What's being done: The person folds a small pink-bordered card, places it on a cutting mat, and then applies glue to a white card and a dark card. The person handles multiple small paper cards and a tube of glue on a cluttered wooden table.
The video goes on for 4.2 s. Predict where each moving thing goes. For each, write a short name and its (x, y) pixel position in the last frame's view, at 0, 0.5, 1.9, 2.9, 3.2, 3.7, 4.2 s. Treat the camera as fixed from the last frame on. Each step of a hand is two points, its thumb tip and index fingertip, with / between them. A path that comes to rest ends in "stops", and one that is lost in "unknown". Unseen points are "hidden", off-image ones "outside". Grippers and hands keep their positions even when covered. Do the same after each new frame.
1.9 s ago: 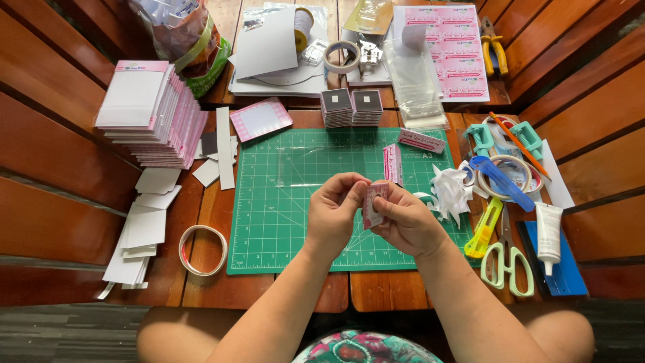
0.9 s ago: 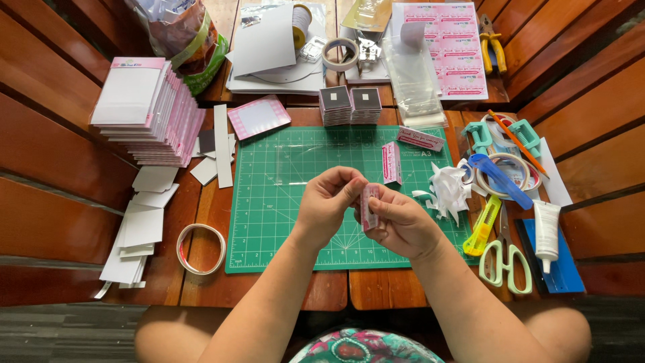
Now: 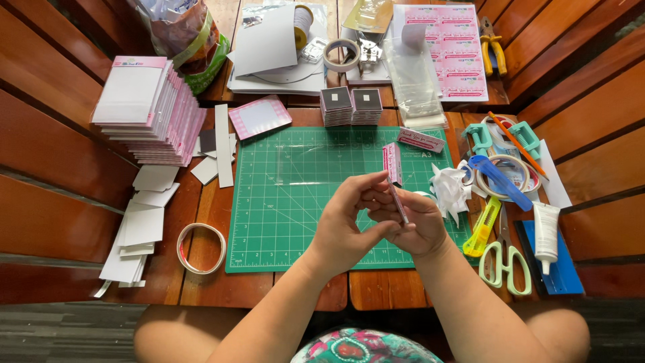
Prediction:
small pink-bordered square card: (399, 205) (374, 197) (362, 189) (371, 191) (371, 191) (369, 202) (353, 208)
left hand: (399, 225)/(381, 169) (384, 214)/(383, 188) (359, 194)/(352, 193) (348, 189)/(354, 189) (350, 190)/(354, 188) (368, 202)/(356, 202) (377, 211)/(349, 207)
right hand: (393, 187)/(383, 192) (379, 193)/(357, 182) (375, 194)/(370, 176) (369, 194)/(367, 189) (369, 194)/(367, 188) (364, 201)/(360, 199) (369, 202)/(356, 202)

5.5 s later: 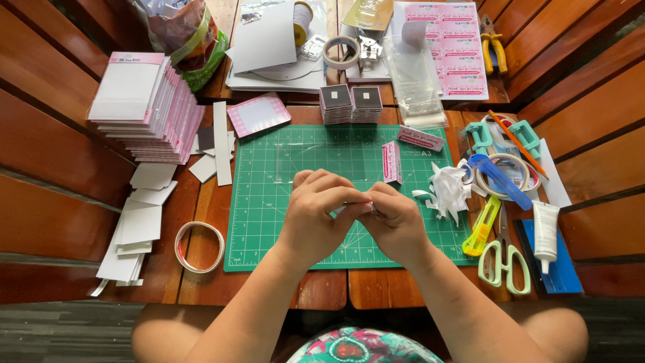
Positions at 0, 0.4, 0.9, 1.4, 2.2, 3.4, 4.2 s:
small pink-bordered square card: (361, 206) (356, 203) (360, 198) (366, 207) (357, 209) (347, 209) (344, 209)
left hand: (367, 198)/(364, 202) (368, 193)/(360, 192) (360, 197)/(354, 191) (363, 211)/(359, 202) (352, 195)/(340, 198) (116, 249)/(102, 252) (144, 231)/(117, 227)
right hand: (355, 207)/(353, 210) (354, 205)/(354, 211) (354, 206)/(359, 200) (362, 213)/(368, 206) (362, 210)/(376, 175) (353, 228)/(345, 202) (351, 238)/(353, 222)

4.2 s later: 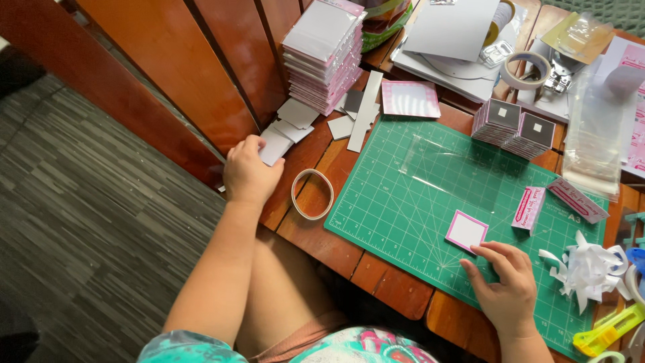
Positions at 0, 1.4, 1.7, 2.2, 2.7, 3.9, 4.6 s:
small pink-bordered square card: (467, 232) (467, 232) (467, 232) (467, 232) (467, 232) (465, 232) (447, 197)
dark square magnet card: hidden hidden hidden hidden (264, 157) (409, 220) (421, 231)
white square backing paper: hidden hidden hidden hidden (264, 157) (409, 220) (421, 231)
left hand: (281, 160)/(263, 146) (271, 175)/(258, 163) (264, 174)/(258, 173) (267, 177)/(253, 164) (269, 175)/(251, 162) (401, 240)/(397, 227) (413, 249)/(408, 236)
right hand: (464, 263)/(475, 249) (460, 264)/(466, 256) (460, 264)/(466, 257) (460, 265)/(466, 257) (466, 260)/(478, 240) (465, 252)/(463, 212) (446, 216)/(452, 188)

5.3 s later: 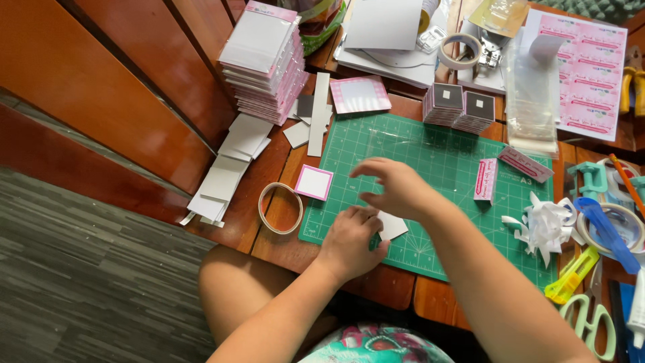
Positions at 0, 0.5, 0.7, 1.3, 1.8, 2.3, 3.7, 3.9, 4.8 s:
dark square magnet card: (389, 224) (448, 238) (463, 242) stops
white square backing paper: (389, 224) (449, 238) (464, 243) (468, 244) stops
left hand: (383, 243)/(377, 231) (436, 250)/(433, 241) (446, 255)/(444, 245) (449, 254)/(442, 250) (451, 250)/(442, 250) (451, 251)/(442, 253) (450, 249)/(445, 251) (450, 250)/(446, 250) (458, 234)/(451, 232)
right hand: (365, 197)/(353, 178) (451, 259)/(446, 228) (464, 260)/(462, 233) (465, 259)/(464, 237) (464, 258)/(465, 236) (463, 258)/(464, 236) (464, 258)/(464, 235) (464, 258)/(463, 235) (466, 260)/(472, 227)

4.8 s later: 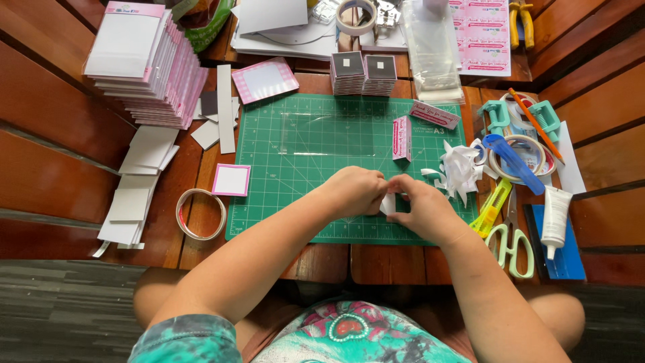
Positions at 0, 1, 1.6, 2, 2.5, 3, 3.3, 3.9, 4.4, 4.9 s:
small pink-bordered square card: (232, 179) (232, 179) (232, 179) (232, 179) (232, 179) (232, 179) (232, 179) (235, 173) (317, 176) (327, 179)
dark square magnet card: (386, 203) (365, 193) (360, 193) (363, 191) (363, 190) (355, 202) (350, 203) stops
white square backing paper: (388, 203) (372, 186) (368, 185) (388, 173) (484, 149) (471, 165) (465, 162) hidden hidden hidden
left hand: (378, 198)/(372, 197) (357, 209)/(356, 172) (358, 204)/(354, 176) (357, 205)/(352, 176) (358, 205)/(352, 170) (351, 215)/(345, 185) (356, 214)/(349, 193) (242, 174)/(223, 175) (320, 161)/(319, 165) (330, 160)/(329, 167)
right hand: (390, 220)/(389, 187) (371, 197)/(373, 194) (372, 193)/(373, 192) (404, 170)/(402, 168) (490, 159)/(492, 157) (468, 173)/(469, 164) (406, 192)/(406, 182) (378, 195)/(377, 188) (335, 157)/(327, 168) (338, 170)/(332, 169)

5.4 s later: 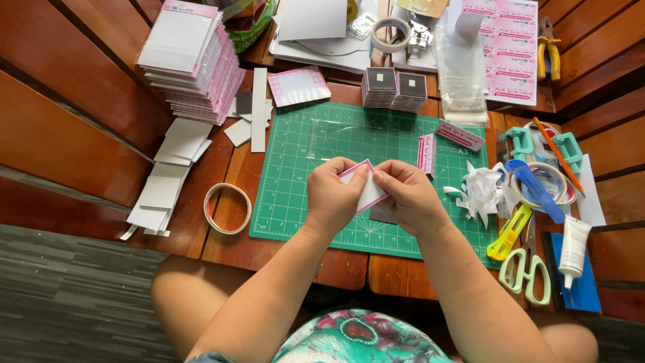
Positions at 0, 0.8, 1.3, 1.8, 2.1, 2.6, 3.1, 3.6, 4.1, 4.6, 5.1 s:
small pink-bordered square card: (363, 187) (357, 176) (358, 175) (367, 182) (376, 187) (381, 198) (375, 194) (367, 191) (357, 194) (276, 172) (260, 173)
left hand: (363, 168)/(364, 176) (339, 162)/(349, 184) (338, 163)/(348, 185) (347, 168)/(354, 189) (358, 170)/(362, 192) (367, 179)/(364, 200) (359, 176)/(363, 195) (374, 170)/(370, 178) (360, 180)/(359, 180) (274, 169)/(269, 155) (219, 163)/(198, 147)
right hand: (375, 169)/(372, 175) (376, 179)/(371, 181) (380, 178)/(377, 187) (391, 157)/(371, 177) (382, 160)/(378, 173) (369, 178)/(374, 182) (380, 176)/(373, 175) (376, 184)/(373, 184) (371, 204)/(367, 179) (391, 228)/(383, 194) (392, 222)/(380, 193)

